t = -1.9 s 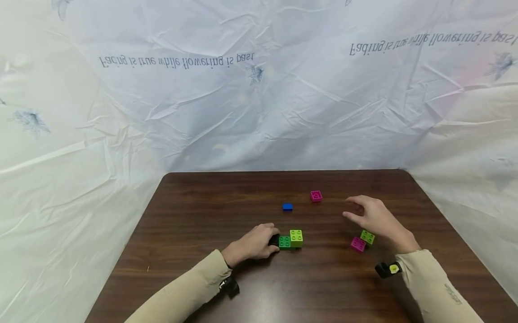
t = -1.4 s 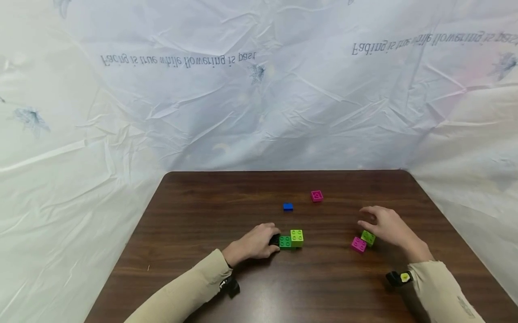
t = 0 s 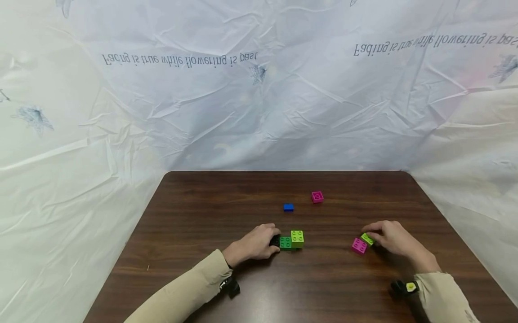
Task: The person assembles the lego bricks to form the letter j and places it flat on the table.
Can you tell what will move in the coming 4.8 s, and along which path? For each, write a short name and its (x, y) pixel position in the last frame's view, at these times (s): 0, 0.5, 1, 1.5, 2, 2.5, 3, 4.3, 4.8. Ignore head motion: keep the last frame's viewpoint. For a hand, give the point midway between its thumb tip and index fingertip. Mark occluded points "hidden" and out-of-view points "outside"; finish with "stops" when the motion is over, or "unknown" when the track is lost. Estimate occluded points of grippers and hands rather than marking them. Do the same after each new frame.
lime green square lego brick: (367, 239) (368, 236) (369, 236) (369, 235) (363, 226) (347, 221) (333, 218) (306, 223) (302, 227)
right hand: (369, 236) (367, 238) (371, 238) (370, 239) (362, 229) (345, 223) (331, 222) (304, 227) (300, 231)

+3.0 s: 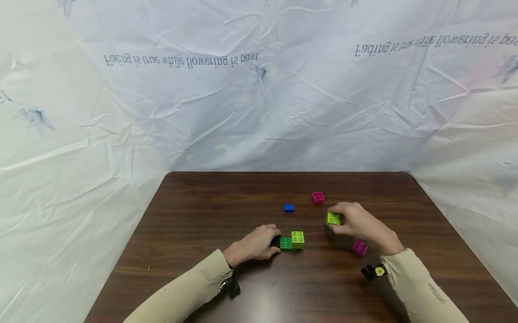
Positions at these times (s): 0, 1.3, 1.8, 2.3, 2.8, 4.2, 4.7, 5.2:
lime green square lego brick: (334, 219) (307, 224) (303, 228) (300, 231) stops
right hand: (331, 223) (305, 228) (301, 231) (297, 234) (297, 237) stops

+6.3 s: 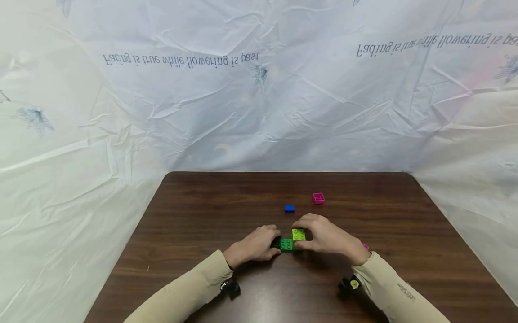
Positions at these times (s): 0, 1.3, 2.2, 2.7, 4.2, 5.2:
right hand: (295, 239) (331, 225) (350, 231) (357, 238) (360, 250) (358, 247)

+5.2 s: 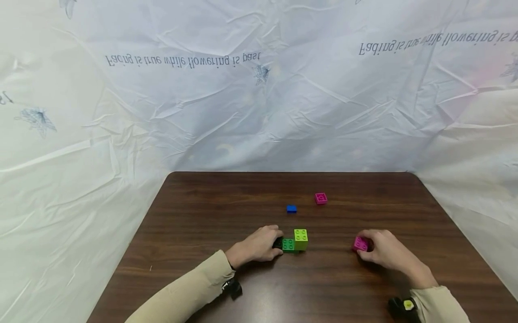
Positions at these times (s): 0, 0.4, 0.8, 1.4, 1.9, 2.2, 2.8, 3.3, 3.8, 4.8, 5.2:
magenta square lego brick: (361, 243) (355, 237) (346, 232) (336, 227) (325, 224) (322, 222) (311, 222) (304, 226) (302, 229) stops
right hand: (362, 248) (355, 241) (345, 236) (335, 231) (324, 227) (320, 227) (309, 227) (303, 231) (301, 234) stops

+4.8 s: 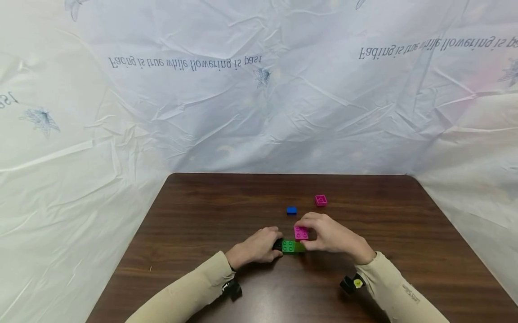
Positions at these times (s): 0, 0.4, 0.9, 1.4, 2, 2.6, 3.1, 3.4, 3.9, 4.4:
right hand: (300, 238) (301, 238) (301, 238) (300, 239) (299, 239) (300, 239) (298, 239) (299, 235) (311, 216) (322, 203)

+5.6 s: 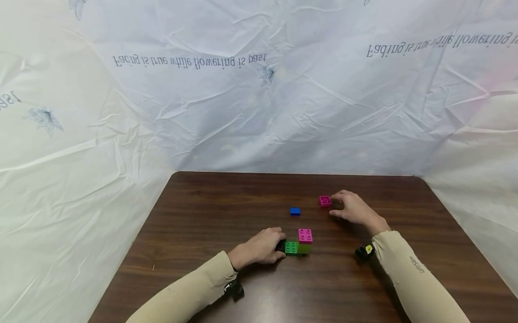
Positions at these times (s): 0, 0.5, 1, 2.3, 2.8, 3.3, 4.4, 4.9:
right hand: (334, 207) (333, 206) (327, 202) (328, 205) (327, 205) (328, 205) (323, 209) (322, 213)

